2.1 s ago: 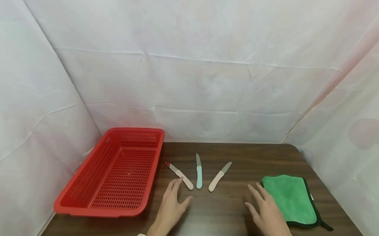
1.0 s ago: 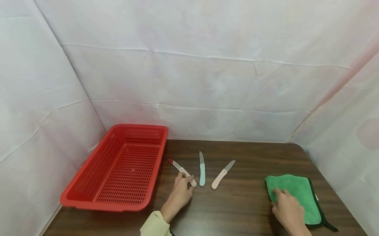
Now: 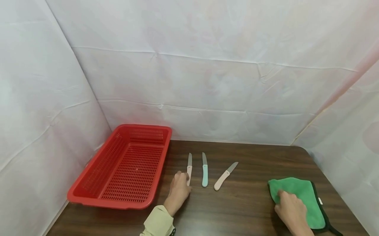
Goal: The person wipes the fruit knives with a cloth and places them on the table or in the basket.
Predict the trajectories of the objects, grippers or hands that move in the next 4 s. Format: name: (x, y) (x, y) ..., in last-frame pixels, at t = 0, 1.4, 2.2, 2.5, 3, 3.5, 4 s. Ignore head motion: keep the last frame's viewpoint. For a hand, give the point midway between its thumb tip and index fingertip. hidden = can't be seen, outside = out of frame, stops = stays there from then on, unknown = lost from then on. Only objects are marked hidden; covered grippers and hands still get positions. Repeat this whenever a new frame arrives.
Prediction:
pink-handled fruit knife: (189, 169) (188, 166) (196, 162) (202, 164) (211, 171) (215, 180) (215, 190)
green cloth with black trim: (298, 202) (292, 201) (294, 197) (291, 195) (285, 191) (273, 193) (265, 191)
left hand: (189, 186) (181, 173) (189, 172) (193, 176) (197, 183) (198, 190) (197, 198)
right hand: (280, 204) (280, 206) (288, 197) (287, 198) (291, 194) (288, 188) (281, 186)

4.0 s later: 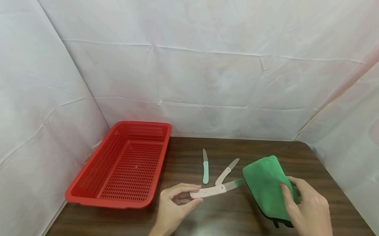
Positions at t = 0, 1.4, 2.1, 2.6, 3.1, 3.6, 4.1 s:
pink-handled fruit knife: (218, 189) (220, 197) (220, 198) (217, 194) (215, 190) (218, 191) (219, 193)
green cloth with black trim: (269, 189) (243, 185) (244, 187) (252, 204) (261, 197) (259, 195) (249, 191)
left hand: (199, 198) (203, 205) (201, 205) (198, 197) (195, 195) (198, 197) (200, 199)
right hand: (286, 184) (235, 201) (241, 203) (253, 196) (267, 189) (266, 186) (242, 194)

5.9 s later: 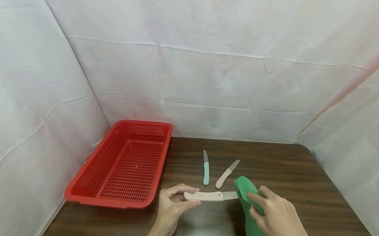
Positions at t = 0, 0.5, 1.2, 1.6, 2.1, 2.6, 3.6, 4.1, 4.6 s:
green cloth with black trim: (251, 204) (259, 204) (255, 202) (248, 195) (248, 194) (249, 201) (256, 201) (249, 196) (246, 193)
right hand: (250, 204) (262, 198) (257, 199) (235, 205) (237, 207) (246, 205) (259, 199) (245, 201) (235, 208)

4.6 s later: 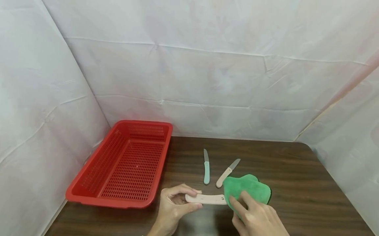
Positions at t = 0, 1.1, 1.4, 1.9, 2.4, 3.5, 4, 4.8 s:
pink-handled fruit knife: (218, 199) (214, 194) (212, 193) (215, 194) stops
green cloth with black trim: (246, 192) (257, 206) (257, 207) (257, 205) (255, 200) (244, 192) (246, 200) (247, 199)
left hand: (197, 204) (192, 193) (192, 192) (194, 197) stops
right hand: (235, 207) (259, 206) (258, 204) (259, 200) (257, 195) (239, 208) (246, 205) (246, 199)

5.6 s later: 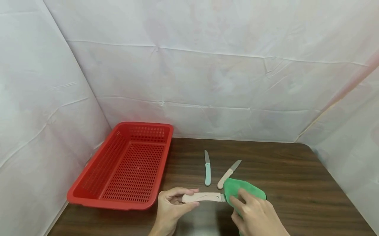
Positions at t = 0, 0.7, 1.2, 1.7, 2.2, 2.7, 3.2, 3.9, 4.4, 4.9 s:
green cloth with black trim: (243, 193) (249, 204) (253, 203) (248, 200) (240, 194) (238, 198) (245, 205) (248, 202) (243, 195) (241, 196)
right hand: (235, 208) (249, 202) (253, 201) (247, 200) (231, 207) (239, 211) (245, 206) (248, 202) (233, 207) (237, 212)

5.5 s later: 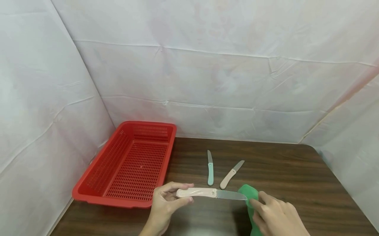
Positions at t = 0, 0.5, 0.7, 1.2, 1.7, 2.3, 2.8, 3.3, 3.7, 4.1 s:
pink-handled fruit knife: (212, 193) (195, 184) (185, 182) (161, 176) (144, 173) (131, 174) (132, 176) (132, 183) (131, 186) (131, 187)
left hand: (188, 197) (171, 187) (161, 183) (137, 173) (119, 168) (111, 168) (113, 171) (113, 176) (113, 182) (112, 185)

